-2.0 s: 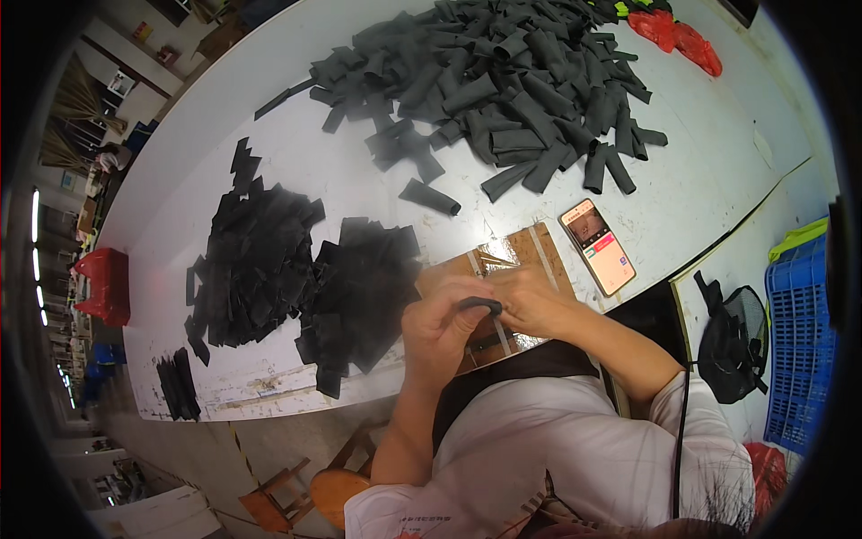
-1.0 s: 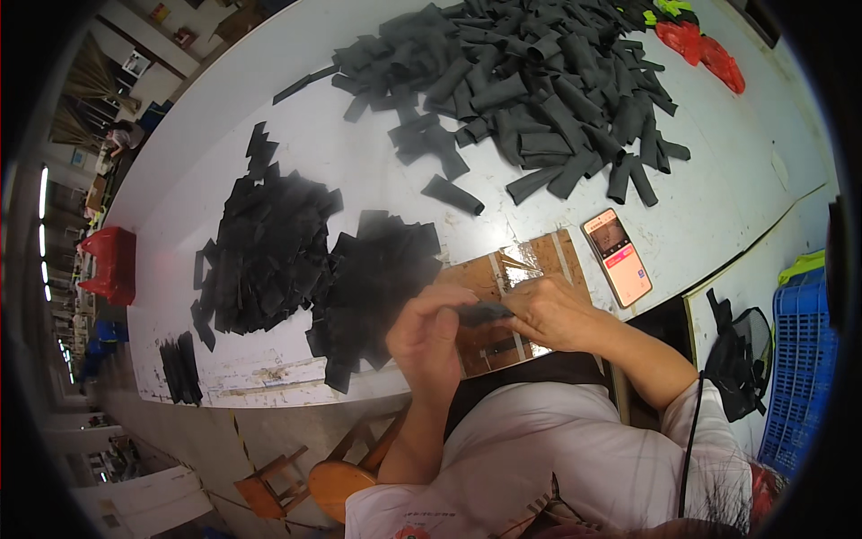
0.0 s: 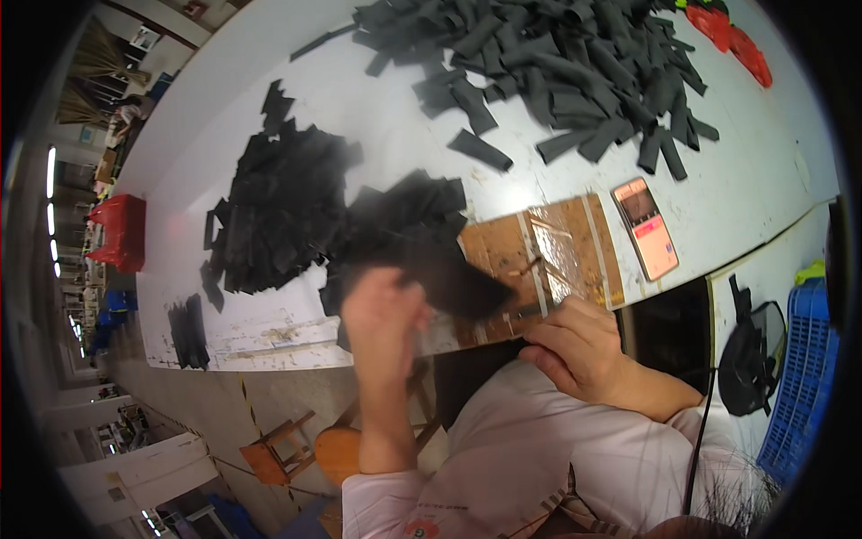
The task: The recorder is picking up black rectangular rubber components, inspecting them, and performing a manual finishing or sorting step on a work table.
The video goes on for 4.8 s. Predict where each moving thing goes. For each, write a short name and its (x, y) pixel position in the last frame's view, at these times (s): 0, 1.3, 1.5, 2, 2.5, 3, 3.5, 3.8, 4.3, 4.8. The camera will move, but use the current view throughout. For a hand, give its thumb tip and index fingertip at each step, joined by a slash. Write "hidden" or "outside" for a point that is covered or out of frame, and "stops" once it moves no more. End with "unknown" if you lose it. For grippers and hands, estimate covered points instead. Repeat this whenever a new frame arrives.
black rubber sleeve: (461, 288) (553, 381) (553, 377) (526, 334) (520, 308) (522, 300) (546, 346) (526, 341) (531, 317) (485, 255)
left hand: (410, 289)/(398, 274) (510, 360)/(515, 353) (503, 355)/(507, 348) (502, 349)/(505, 346) (508, 318)/(501, 311) (506, 310)/(500, 303) (513, 369)/(525, 324) (520, 351)/(518, 317) (498, 313)/(508, 249) (468, 250)/(479, 218)
right hand: (526, 358)/(533, 337) (541, 370)/(544, 364) (539, 365)/(538, 358) (534, 325)/(539, 308) (535, 307)/(531, 304) (541, 297)/(529, 290) (551, 322)/(537, 298) (536, 328)/(540, 324) (547, 267)/(545, 278) (512, 239)/(525, 258)

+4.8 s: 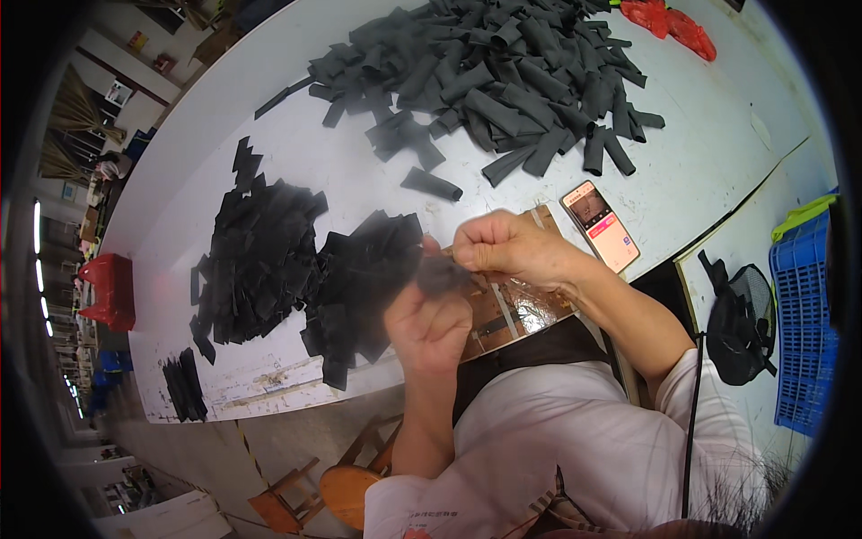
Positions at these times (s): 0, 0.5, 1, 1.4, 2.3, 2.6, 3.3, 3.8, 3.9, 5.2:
black rubber sleeve: (439, 275) (476, 292) (464, 295) (453, 289) (479, 277) (482, 291) (453, 288) (483, 116) hidden hidden
left hand: (425, 273)/(430, 243) (467, 294)/(450, 269) (451, 290)/(444, 263) (453, 291)/(446, 272) (489, 282)/(488, 270) (483, 286)/(484, 267) (419, 289)/(427, 283) (394, 259)/(395, 253) (371, 241)/(364, 231) (446, 328)/(445, 317)
right hand: (460, 256)/(475, 272) (470, 274)/(475, 285) (468, 271)/(475, 282) (477, 286)/(482, 266) (495, 291)/(487, 283) (495, 289)/(483, 275) (481, 300)/(481, 286) (478, 179)/(483, 190) (494, 128)/(491, 154) (498, 328)/(497, 317)

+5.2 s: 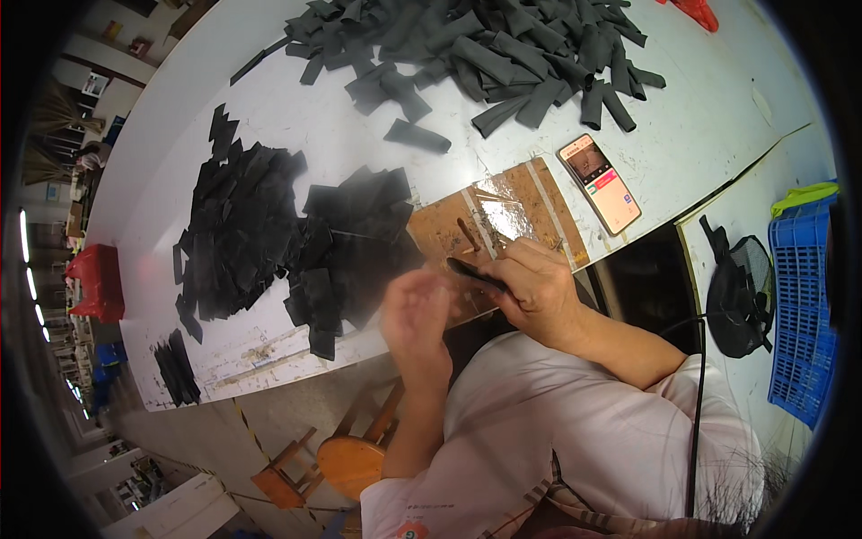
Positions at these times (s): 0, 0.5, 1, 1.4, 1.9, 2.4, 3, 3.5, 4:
black rubber sleeve: (477, 275) (491, 275) (459, 270) (450, 280) (451, 316) (466, 281) (463, 227) (452, 235) (483, 229)
left hand: (435, 289)/(434, 278) (459, 290)/(461, 282) (449, 288)/(444, 284) (431, 282)/(444, 270) (422, 301)/(447, 282) (455, 271)/(439, 261) (436, 226)/(448, 203) (446, 246)/(441, 227) (490, 234)/(481, 223)
right hand: (493, 288)/(492, 276) (507, 300)/(505, 291) (468, 294)/(476, 288) (458, 281)/(455, 285) (449, 287)/(449, 299) (472, 263)/(479, 255) (473, 212)/(484, 227) (472, 249)/(467, 214) (485, 247)/(482, 236)

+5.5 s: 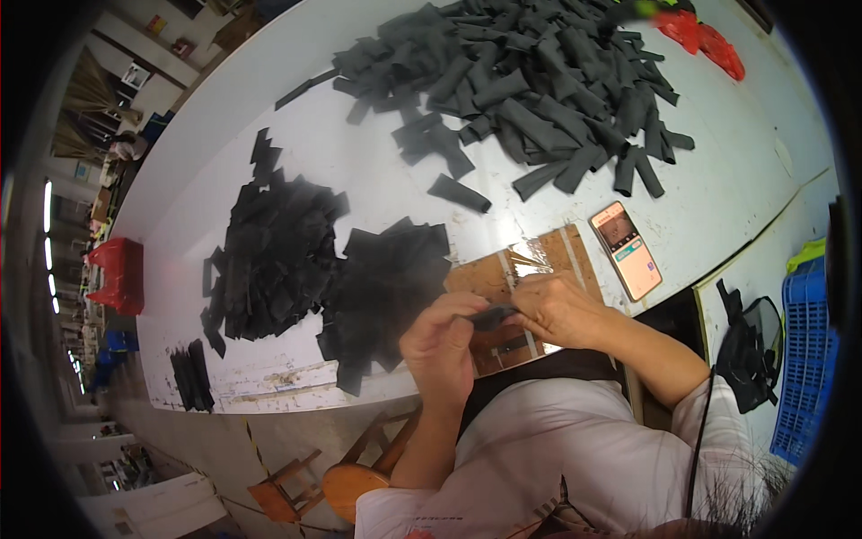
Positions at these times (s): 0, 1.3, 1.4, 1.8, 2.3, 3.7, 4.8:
black rubber sleeve: hidden (513, 376) (522, 377) (528, 374) (511, 383) (492, 389) (489, 303)
left hand: (463, 320)/(467, 310) (463, 361)/(473, 345) (474, 362)/(481, 348) (486, 367)/(492, 358) (488, 371)/(491, 365) (489, 384)/(488, 344) (466, 297)/(484, 271)
right hand: (514, 321)/(529, 312) (519, 366)/(519, 361) (524, 367)/(523, 361) (527, 361)/(525, 355) (520, 374)/(517, 363) (495, 355)/(499, 364) (499, 279)/(497, 301)

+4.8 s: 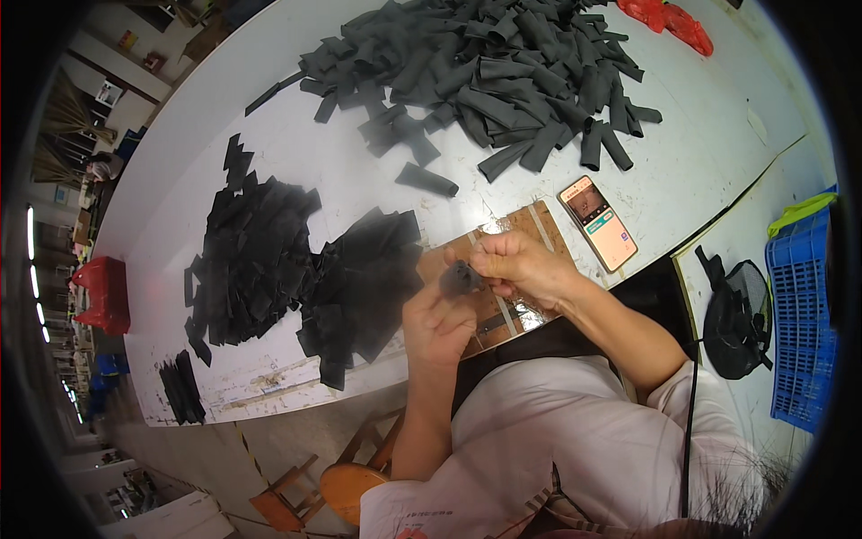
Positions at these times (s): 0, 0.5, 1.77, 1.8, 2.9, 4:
black rubber sleeve: (459, 280) (469, 278) (486, 276) (488, 276) (507, 218) hidden
heap of dark grey rubber sleeves: (482, 74) (482, 74) (482, 74) (482, 74) (482, 74) (462, 57)
left hand: (437, 277)/(453, 251) (444, 281)/(433, 255) (476, 283)/(472, 264) (478, 283)/(474, 264) (454, 232)/(469, 233) (426, 326)/(426, 322)
right hand: (466, 254)/(467, 277) (473, 264)/(479, 273) (495, 282)/(491, 271) (495, 281)/(491, 270) (517, 226)/(521, 226) (488, 150)/(493, 121)

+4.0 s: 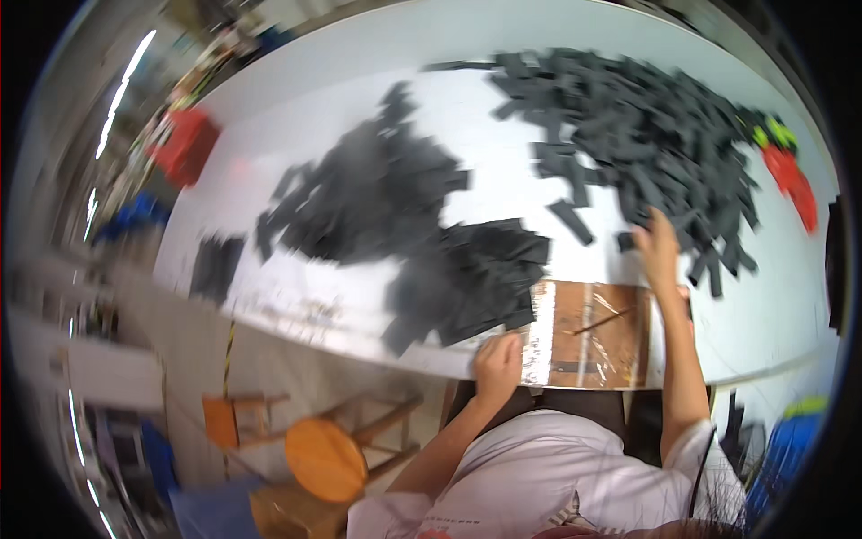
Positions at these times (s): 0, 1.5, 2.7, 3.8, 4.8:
black rubber sleeve: hidden hidden (538, 327) (574, 403) (562, 374)
heap of dark grey rubber sleeves: (646, 141) (678, 141) (702, 187) stops
left hand: (514, 343)/(516, 340) (510, 355)/(512, 355) (528, 323)/(524, 291) (549, 400)/(552, 392) (559, 395)/(559, 390)
right hand: (635, 230)/(650, 209) (667, 190)/(661, 186) (572, 369)/(574, 349) (587, 401)/(589, 394) (577, 401)/(578, 394)

